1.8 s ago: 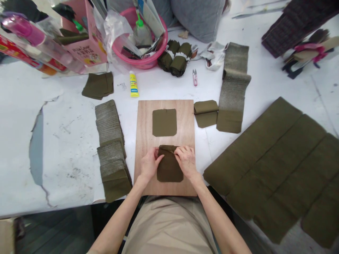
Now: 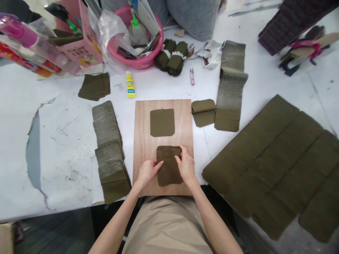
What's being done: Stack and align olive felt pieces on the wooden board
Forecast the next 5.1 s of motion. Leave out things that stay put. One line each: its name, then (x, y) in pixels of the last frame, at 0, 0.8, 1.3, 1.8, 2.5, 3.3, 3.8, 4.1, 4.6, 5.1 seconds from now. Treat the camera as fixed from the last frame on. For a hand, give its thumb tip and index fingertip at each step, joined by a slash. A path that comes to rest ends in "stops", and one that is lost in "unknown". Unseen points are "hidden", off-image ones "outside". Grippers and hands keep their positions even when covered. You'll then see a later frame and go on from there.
olive felt square: (169, 166) (170, 166) (169, 166) (169, 165) (169, 166) (169, 167) (169, 166) (169, 167) (170, 170) (171, 174)
left hand: (163, 162)/(160, 167) (162, 161)/(158, 168) (161, 161)/(156, 168) (160, 155)/(159, 150) (160, 155)/(160, 149) (160, 155)/(159, 152) (160, 155)/(161, 149) (161, 155)/(160, 155) (160, 161)/(162, 161) (159, 173)/(161, 171)
right hand: (178, 156)/(180, 146) (180, 156)/(182, 147) (179, 155)/(182, 146) (172, 153)/(172, 149) (167, 152)/(167, 149) (167, 152)/(166, 150) (167, 152)/(165, 151) (169, 153)/(172, 151) (177, 160)/(177, 160) (178, 167)/(179, 167)

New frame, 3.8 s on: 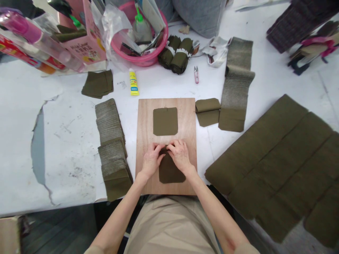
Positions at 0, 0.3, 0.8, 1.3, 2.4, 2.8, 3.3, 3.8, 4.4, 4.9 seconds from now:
olive felt square: (172, 166) (171, 166) (173, 169) (174, 174) (184, 185) (177, 176) (176, 172) stops
left hand: (163, 154)/(164, 148) (163, 154)/(163, 154) (163, 160)/(165, 160) (161, 172)/(164, 170) (175, 183)/(175, 180) (169, 171)/(166, 168) (167, 167)/(165, 164) (167, 165)/(165, 163) (167, 164)/(164, 160) (166, 163)/(163, 158)
right hand: (169, 151)/(168, 150) (172, 152)/(175, 150) (180, 160)/(180, 159) (181, 167)/(182, 166) (192, 185)/(191, 179) (187, 174)/(185, 172) (186, 170)/(188, 177) (188, 168)/(189, 174) (187, 168)/(189, 173) (187, 168)/(190, 170)

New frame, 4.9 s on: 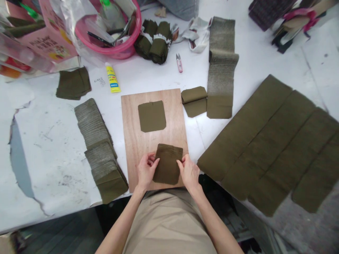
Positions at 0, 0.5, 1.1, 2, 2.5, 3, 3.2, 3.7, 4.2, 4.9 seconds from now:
olive felt square: (168, 164) (170, 165) (169, 165) (167, 170) (189, 164) (271, 205) (307, 218) (313, 209) (306, 205) (304, 205)
left hand: (157, 159)/(154, 154) (163, 161)/(165, 155) (162, 159)/(165, 156) (163, 156)/(161, 156) unknown
right hand: (179, 161)/(183, 162) (180, 169)/(176, 164) (179, 161)/(177, 156) (174, 159)/(175, 158) (187, 171)/(190, 168) (295, 207)/(283, 200) (329, 219)/(315, 216) (331, 212)/(322, 213) (322, 208)/(316, 209) (321, 206)/(315, 208)

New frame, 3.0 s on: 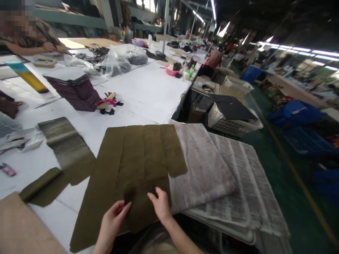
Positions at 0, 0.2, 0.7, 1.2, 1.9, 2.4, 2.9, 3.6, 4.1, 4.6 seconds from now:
olive felt square: (140, 206) (167, 185) (179, 171) stops
left hand: (131, 203)/(127, 208) (162, 176)/(156, 182) (170, 167)/(167, 171) stops
right hand: (155, 188)/(154, 188) (175, 173)/(175, 177) (184, 164)/(185, 168) stops

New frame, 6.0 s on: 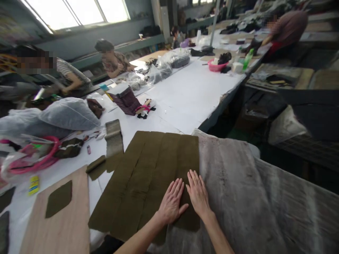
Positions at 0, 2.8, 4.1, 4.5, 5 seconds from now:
olive felt square: (59, 198) (41, 201) outside outside outside
right hand: (190, 186)/(190, 174) (33, 202)/(38, 198) outside outside outside

